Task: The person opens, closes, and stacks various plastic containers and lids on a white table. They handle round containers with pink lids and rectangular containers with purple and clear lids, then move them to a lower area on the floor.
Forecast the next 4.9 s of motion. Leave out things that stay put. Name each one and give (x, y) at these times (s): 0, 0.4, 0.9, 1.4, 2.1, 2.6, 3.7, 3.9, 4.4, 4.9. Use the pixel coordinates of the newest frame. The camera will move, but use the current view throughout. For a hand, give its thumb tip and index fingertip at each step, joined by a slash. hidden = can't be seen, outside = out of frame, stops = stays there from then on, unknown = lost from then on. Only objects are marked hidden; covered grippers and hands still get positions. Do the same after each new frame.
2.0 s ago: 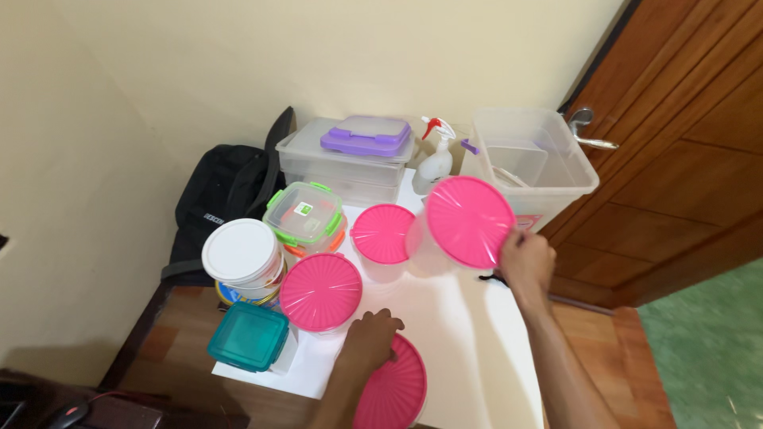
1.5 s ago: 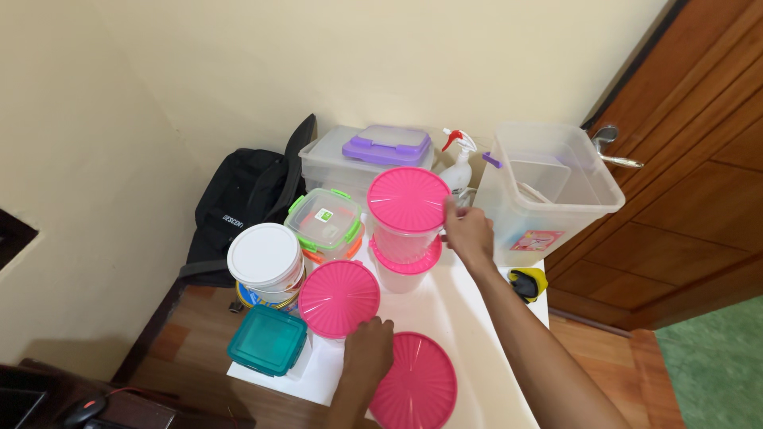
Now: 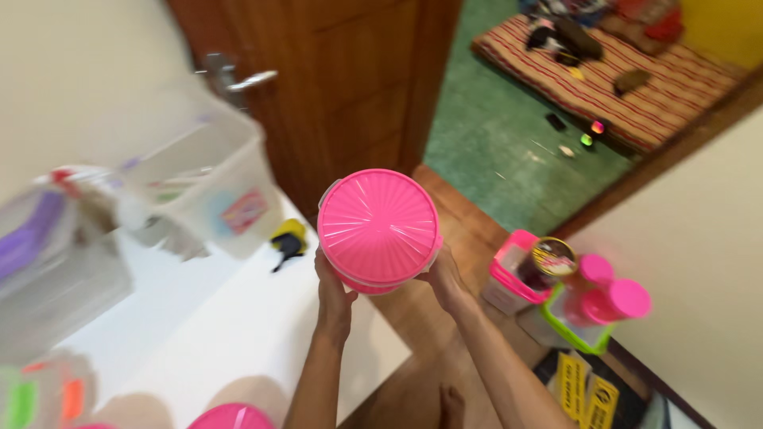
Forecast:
round container with pink lid: (378, 228) (506, 241) (566, 291) (638, 376) (645, 401) (551, 344) (561, 350) stops
round container with pink lid: (372, 286) (479, 286) (533, 335) hidden hidden hidden hidden (527, 357) stops
round container with pink lid: (232, 418) (232, 418) (232, 418) (232, 418) (232, 418) (232, 418) (232, 418) (232, 418) (232, 418) (265, 417)
left hand: (317, 250)/(332, 239) (450, 239)/(462, 237) (507, 278)/(515, 286) (586, 334)/(595, 340) (599, 368)/(605, 376) (528, 325)/(530, 328) (517, 322)/(511, 306) (486, 336)/(478, 316) outside outside
right hand: (423, 234)/(410, 231) (533, 253)/(521, 248) (614, 303)/(593, 299) (676, 402)/(659, 392) outside/(666, 421) (584, 361)/(570, 355) (545, 315)/(534, 310) (517, 322)/(499, 316) outside/(331, 411) (316, 395)/(319, 362)

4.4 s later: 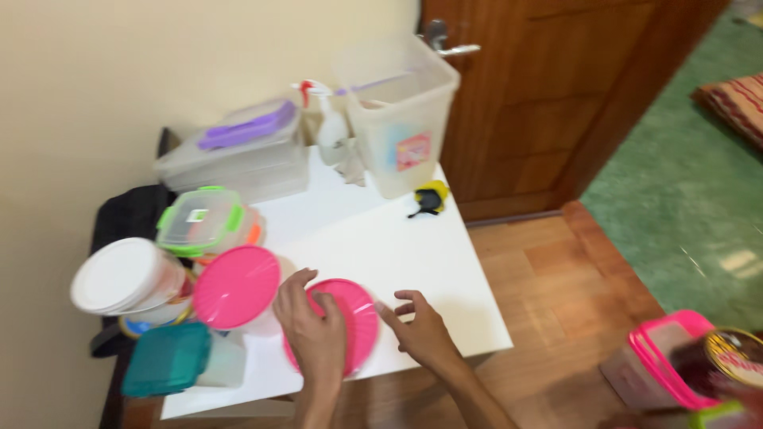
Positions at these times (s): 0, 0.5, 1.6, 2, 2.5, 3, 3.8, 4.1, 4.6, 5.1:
round container with pink lid: (339, 327) (341, 275) (204, 257) (269, 244) (523, 256) (605, 360) (600, 372) (614, 354) (614, 354) hidden
round container with pink lid: (240, 290) (240, 290) (239, 304) (289, 297) hidden hidden hidden (583, 347) hidden hidden
left hand: (321, 293)/(313, 275) (275, 307)/(271, 303) (163, 296)/(200, 295) (221, 275)/(255, 262) (454, 243)/(485, 238) (554, 327)/(574, 337) (564, 345)/(550, 345) (568, 340)/(562, 340) (617, 300)/(619, 297) (451, 278)/(457, 273)
right hand: (382, 310)/(398, 302) (395, 275)/(404, 260) (259, 215)/(283, 225) (337, 226)/(334, 232) (605, 282)/(564, 266) (663, 402)/(625, 383) (610, 395)/(599, 390) (586, 390)/(575, 388) (620, 318)/(609, 316) (476, 252)/(468, 251)

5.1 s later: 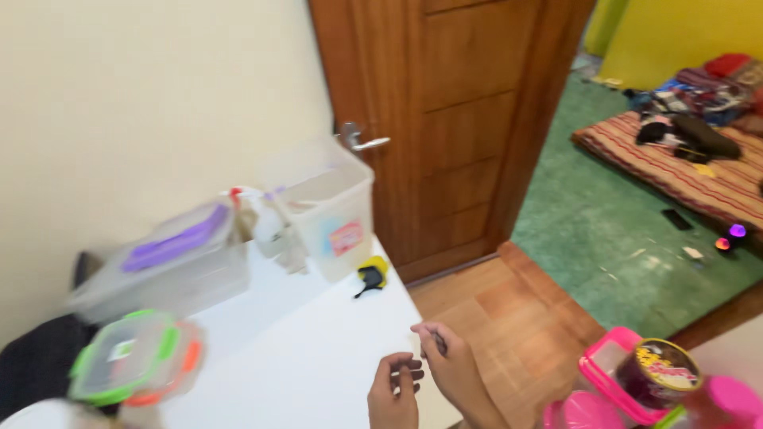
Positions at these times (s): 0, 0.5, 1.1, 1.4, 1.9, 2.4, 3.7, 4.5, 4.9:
tall translucent bin with purple handle: (324, 212) (324, 212) (329, 216) (328, 228) (318, 220) (308, 222) (317, 268) (321, 281) (328, 287)
purple lid with translucent panel: (179, 238) (179, 238) (179, 238) (179, 238) (190, 240) (161, 237) (294, 206) (303, 217) (306, 217)
left hand: (403, 360)/(408, 352) (288, 356)/(297, 342) (248, 284)/(256, 281) (193, 255)/(191, 261) (158, 262)/(140, 282) (139, 250)/(138, 247) (248, 234)/(244, 244) (274, 184)/(264, 180) (273, 183)/(270, 204)
right hand: (421, 328)/(413, 328) (309, 263)/(302, 242) (294, 242)/(284, 234) (261, 259)/(265, 254) (244, 222)/(242, 221) (229, 225)/(227, 224) (331, 176)/(348, 173) (336, 164)/(343, 178) (339, 160)/(345, 186)

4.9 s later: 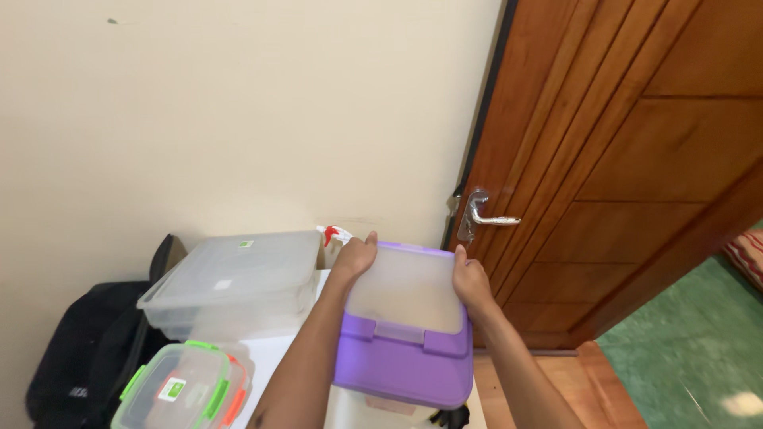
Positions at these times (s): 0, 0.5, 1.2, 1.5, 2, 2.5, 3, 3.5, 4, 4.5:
tall translucent bin with purple handle: (397, 403) (400, 403) (400, 403) (400, 403) (397, 407) (393, 402) (395, 402) (397, 411) outside outside
purple lid with translucent panel: (403, 322) (409, 328) (409, 328) (409, 328) (401, 332) (395, 326) (399, 324) (406, 335) outside outside
left hand: (373, 234)/(361, 249) (408, 255)/(407, 237) (388, 303)/(377, 282) (344, 306)/(324, 312) (345, 311)/(326, 317) (342, 298)/(346, 310) (355, 263)/(357, 263) (338, 272)/(339, 249) (472, 276)/(499, 262) outside
right hand: (459, 245)/(453, 270) (428, 256)/(436, 239) (405, 319)/(418, 293) (431, 318)/(457, 296) (470, 266)/(464, 277) (441, 275)/(442, 271) (439, 276)/(451, 258) (437, 274)/(457, 271) (577, 371)/(603, 381) outside

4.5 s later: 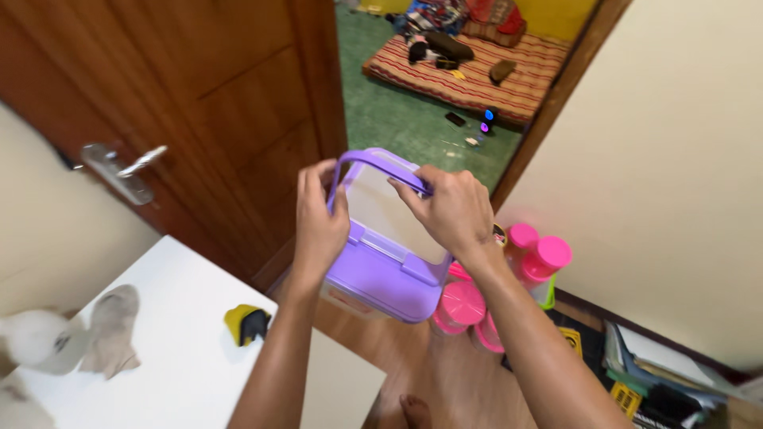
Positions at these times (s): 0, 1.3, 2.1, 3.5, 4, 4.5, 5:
tall translucent bin with purple handle: (364, 286) (514, 357) (510, 354) hidden hidden hidden hidden
purple lid with translucent panel: (384, 238) (523, 346) (519, 345) hidden hidden hidden hidden
yellow and black scrubber: (247, 324) (247, 324) hidden (257, 308) (133, 360) (141, 366) (141, 366)
left hand: (337, 189)/(332, 167) (532, 352)/(527, 333) (528, 365)/(523, 347) outside outside outside outside
right hand: (392, 184)/(414, 186) (520, 341)/(518, 347) (542, 378)/(546, 373) (253, 341)/(245, 327) (133, 369)/(115, 358) outside outside

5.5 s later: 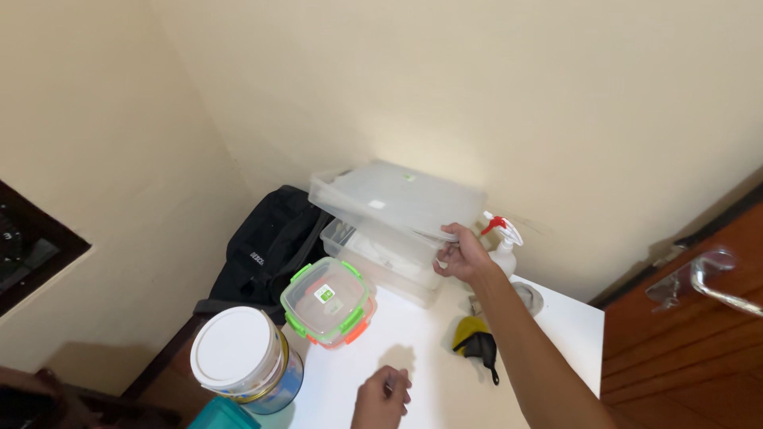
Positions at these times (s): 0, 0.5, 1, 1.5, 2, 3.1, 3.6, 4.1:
clear rectangular container: (396, 214) (449, 316) outside outside outside stops
clear rectangular lid with green sticker: (399, 199) (459, 277) outside outside (510, 417) (474, 416) (626, 427) (591, 421)
left hand: (407, 374)/(407, 389) (287, 355)/(296, 326) outside outside outside (380, 415)/(371, 412) outside/(371, 409) outside/(385, 413)
right hand: (444, 229)/(449, 237) (573, 352)/(550, 329) outside outside outside outside outside outside

